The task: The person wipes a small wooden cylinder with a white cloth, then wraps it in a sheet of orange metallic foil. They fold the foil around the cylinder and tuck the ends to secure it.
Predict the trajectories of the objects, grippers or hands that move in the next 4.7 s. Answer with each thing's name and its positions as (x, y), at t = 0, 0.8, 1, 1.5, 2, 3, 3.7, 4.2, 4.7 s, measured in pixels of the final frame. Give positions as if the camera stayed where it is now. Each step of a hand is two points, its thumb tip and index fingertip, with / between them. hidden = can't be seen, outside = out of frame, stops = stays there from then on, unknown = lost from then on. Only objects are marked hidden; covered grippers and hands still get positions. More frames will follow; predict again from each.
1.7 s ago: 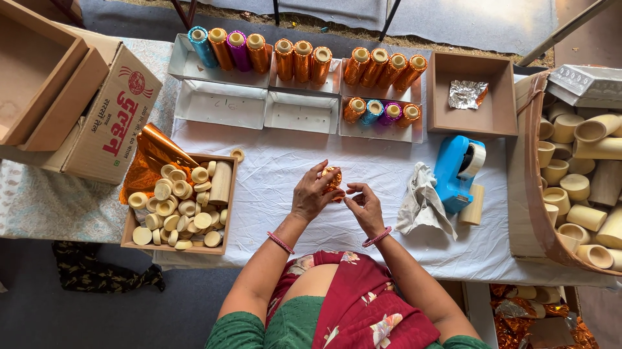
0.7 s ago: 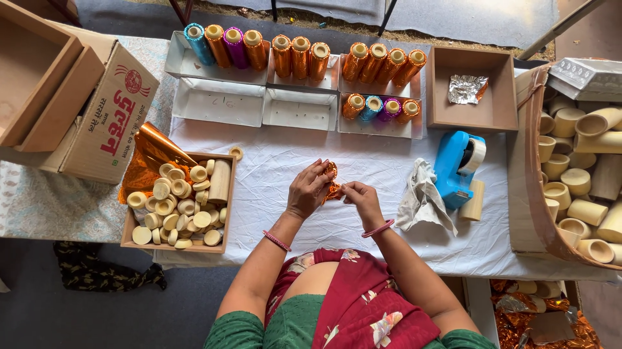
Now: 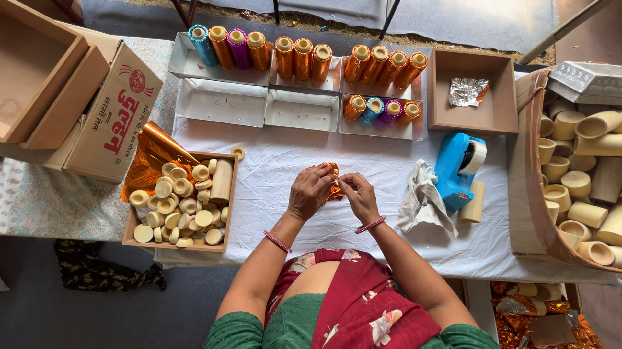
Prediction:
right hand: (341, 182)/(339, 181) (339, 184)/(341, 182) (340, 181)/(342, 179) (346, 175)/(344, 176) (343, 187)/(343, 182) (337, 182)/(353, 161) (338, 180)/(341, 178) (338, 187)/(348, 175) (340, 185)/(345, 174)

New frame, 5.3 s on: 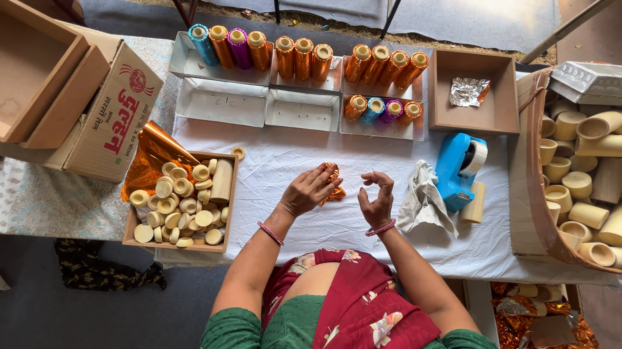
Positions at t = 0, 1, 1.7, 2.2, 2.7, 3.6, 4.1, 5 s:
wooden cylinder wrapped in orange foil: (332, 181) (333, 182) (333, 182) (351, 175) (326, 185) (334, 180) (337, 180) (343, 182)
left hand: (330, 186)/(343, 177) (343, 190)/(338, 166) (335, 191)/(335, 170) (338, 183)/(321, 156) (333, 193)/(323, 173) (342, 187)/(321, 169) (347, 192)/(328, 170) (347, 190)/(333, 174)
right hand: (361, 189)/(375, 174) (360, 194)/(363, 187) (364, 187)/(372, 187) (354, 188)/(346, 182) (341, 188)/(352, 168) (349, 186)/(357, 178) (323, 198)/(340, 180) (331, 191)/(347, 186)

